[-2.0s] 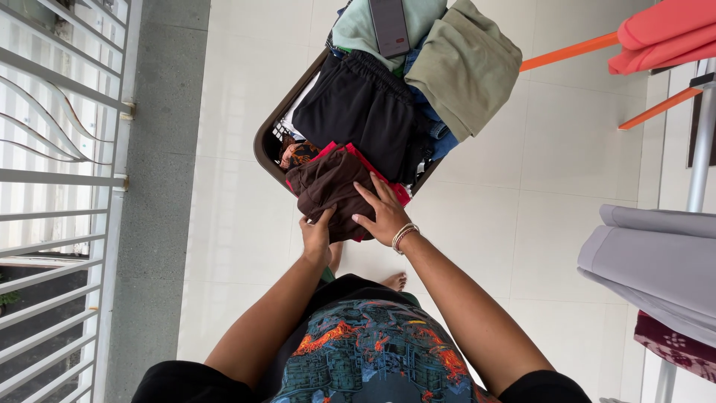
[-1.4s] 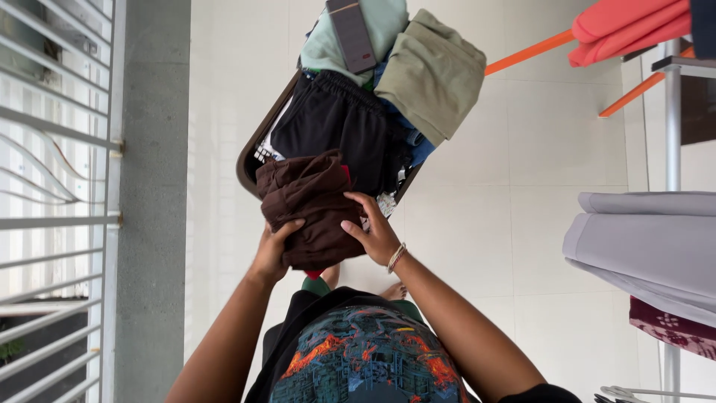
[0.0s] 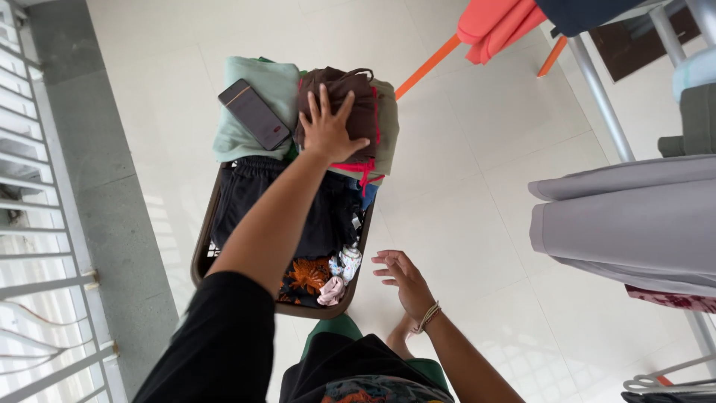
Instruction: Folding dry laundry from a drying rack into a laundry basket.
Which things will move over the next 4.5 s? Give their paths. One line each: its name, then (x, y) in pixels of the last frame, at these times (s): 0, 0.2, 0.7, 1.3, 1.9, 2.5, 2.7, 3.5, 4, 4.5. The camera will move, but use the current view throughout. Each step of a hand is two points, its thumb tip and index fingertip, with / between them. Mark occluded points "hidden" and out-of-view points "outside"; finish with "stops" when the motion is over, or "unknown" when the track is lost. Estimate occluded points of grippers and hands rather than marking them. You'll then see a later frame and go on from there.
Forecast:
folded brown and red clothes bundle: (337, 115) (342, 121) (333, 161) stops
light grey trousers: (632, 222) (632, 222) (632, 222) (632, 222) (671, 226) outside outside (605, 245) (455, 272) (448, 260)
left hand: (364, 143)/(347, 90) (369, 155)/(355, 107) (433, 200)/(433, 167) (683, 339)/outside (679, 353)/(697, 310) outside outside (567, 271)/(582, 252) (514, 269)/(519, 239) (538, 275)/(541, 254)
right hand: (391, 258)/(379, 257) (401, 249)/(388, 247) (469, 242)/(471, 221) outside outside outside outside (611, 349)/(621, 321) (469, 335)/(479, 307) (523, 347)/(529, 334)

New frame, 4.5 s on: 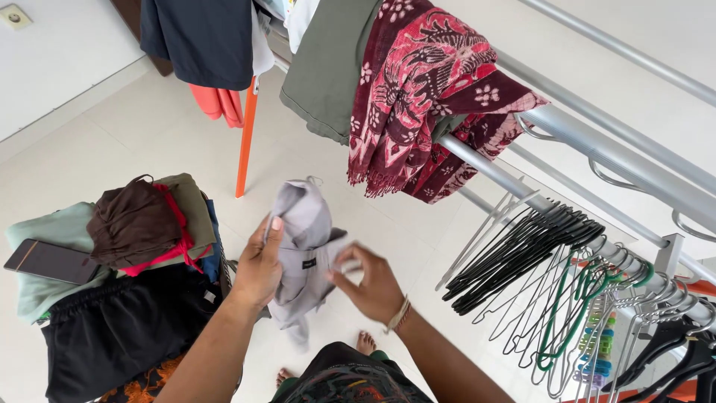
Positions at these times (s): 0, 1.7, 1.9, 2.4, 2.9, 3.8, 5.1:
light grey trousers: (304, 257) (293, 226) (289, 228) (283, 262) (288, 249) (335, 242) (339, 252)
left hand: (279, 221)/(293, 208) (256, 185)/(272, 205) (253, 186)/(273, 203) (253, 206)/(267, 220) (260, 234)/(253, 213) (264, 227)/(252, 228) (318, 283)/(292, 248)
right hand: (328, 274)/(337, 264) outside (265, 337)/(277, 330) (276, 257)/(285, 250) (327, 211)/(329, 213) (416, 184)/(420, 185) (319, 225)/(331, 220)

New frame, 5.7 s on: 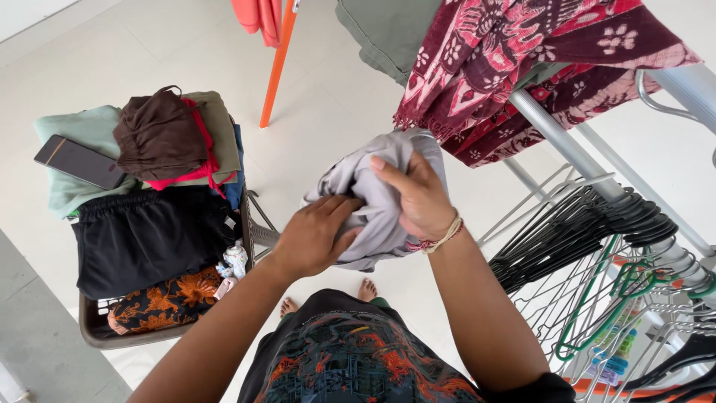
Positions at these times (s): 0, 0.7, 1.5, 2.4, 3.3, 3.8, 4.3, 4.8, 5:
light grey trousers: (375, 199) (377, 202) (332, 215) (326, 174) (317, 173) (321, 176) (351, 218) (332, 204) (313, 171)
left hand: (352, 226)/(356, 204) (339, 222)/(343, 215) (338, 175)/(350, 176) (291, 168)/(276, 150) (344, 178)/(355, 163) (280, 162)/(266, 144) (348, 206)/(354, 195) (331, 155)/(339, 158) (341, 161)/(347, 168)
right hand: (380, 162)/(376, 154) (413, 168)/(406, 155) (341, 214)/(330, 197) (347, 148)/(353, 166) (350, 217)/(351, 203) (374, 160)/(371, 154) (376, 171)/(371, 163) (385, 217)/(399, 229) (374, 184)/(364, 180)

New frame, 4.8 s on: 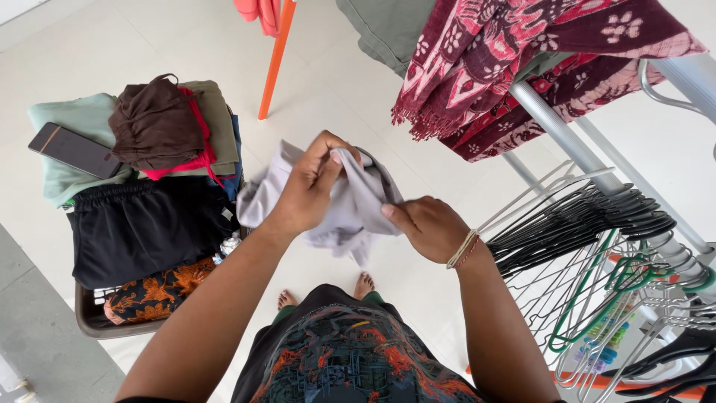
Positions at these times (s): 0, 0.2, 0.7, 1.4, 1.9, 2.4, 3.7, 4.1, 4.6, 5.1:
light grey trousers: (336, 201) (317, 168) (331, 200) (339, 198) (336, 203) (320, 216) (357, 177) (349, 186) (362, 220) (384, 208)
left hand: (336, 153)/(344, 156) (346, 159)/(353, 167) (293, 167)/(295, 173) (317, 147)/(322, 146) (338, 169)/(347, 178) (309, 179)/(312, 181) (321, 152)/(339, 163) (323, 160)/(329, 150) (343, 209)/(355, 192) (361, 225)/(366, 219)
right hand: (389, 216)/(402, 227) (378, 182)/(368, 178) (369, 194)/(359, 186) (385, 193)/(385, 179) (359, 213)/(349, 200) (355, 205)/(347, 191) (377, 199)/(401, 140) (426, 122)/(418, 155) (404, 145)/(403, 175) (450, 147)/(438, 172)

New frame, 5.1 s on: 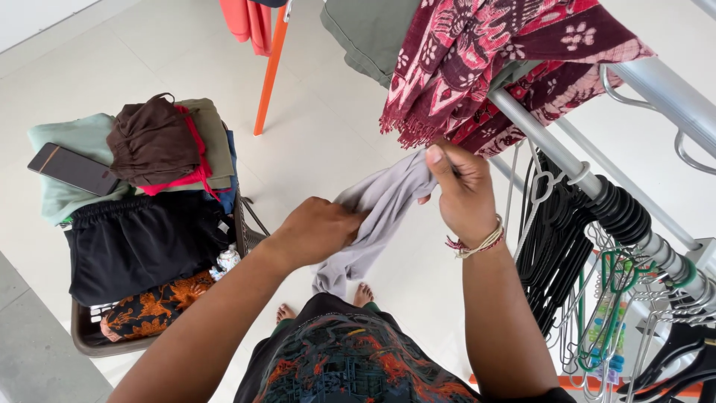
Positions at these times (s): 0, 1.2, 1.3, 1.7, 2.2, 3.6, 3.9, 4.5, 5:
light grey trousers: (375, 213) (304, 151) (293, 159) (323, 176) (354, 233) (340, 212) (343, 218) (331, 224) (328, 202)
left hand: (354, 231)/(359, 225) (339, 224)/(288, 193) (336, 211)/(316, 201) (295, 120)/(297, 132) (345, 212)/(339, 208) (328, 194)/(315, 183) (331, 191)/(329, 181) (323, 183)/(336, 181) (297, 186)/(283, 163)
right hand: (432, 151)/(423, 175) (337, 140)/(328, 141) (328, 154)/(321, 132) (379, 234)/(378, 223) (350, 194)/(346, 192) (349, 158)/(354, 152) (345, 173)/(348, 171) (357, 208)/(353, 209) (378, 166)/(380, 152)

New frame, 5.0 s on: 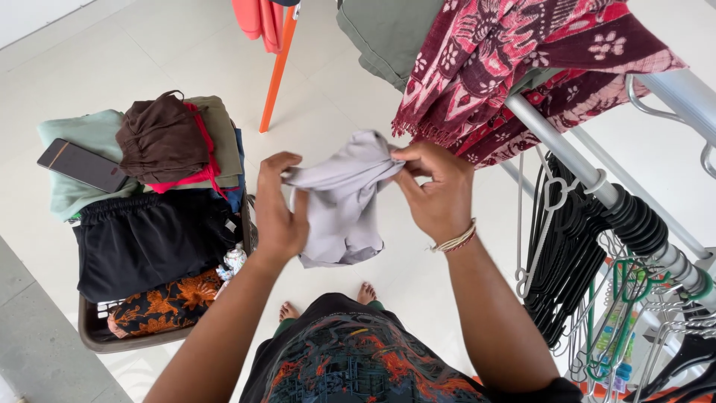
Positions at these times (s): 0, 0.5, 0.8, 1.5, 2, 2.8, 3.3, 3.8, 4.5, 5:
light grey trousers: (341, 201) (349, 220) (348, 212) (339, 232) (363, 219) (347, 201) (352, 181) (334, 189) (332, 116) (357, 180)
left hand: (310, 184)/(297, 161) (343, 185)/(339, 180) (325, 175)/(323, 186) (348, 202)/(346, 203) (359, 196)/(352, 187) (331, 166)/(338, 180) (351, 208)/(334, 171) (318, 184)/(308, 206) (326, 181)/(295, 132) (336, 151)/(325, 175)
right hand: (393, 168)/(396, 154) (390, 193)/(390, 185) (399, 192)/(405, 186) (366, 212)/(364, 209) (367, 174)/(383, 180) (357, 210)/(365, 196) (355, 178)/(356, 178) (384, 179)/(392, 175) (360, 184)/(367, 191) (365, 213)/(380, 188)

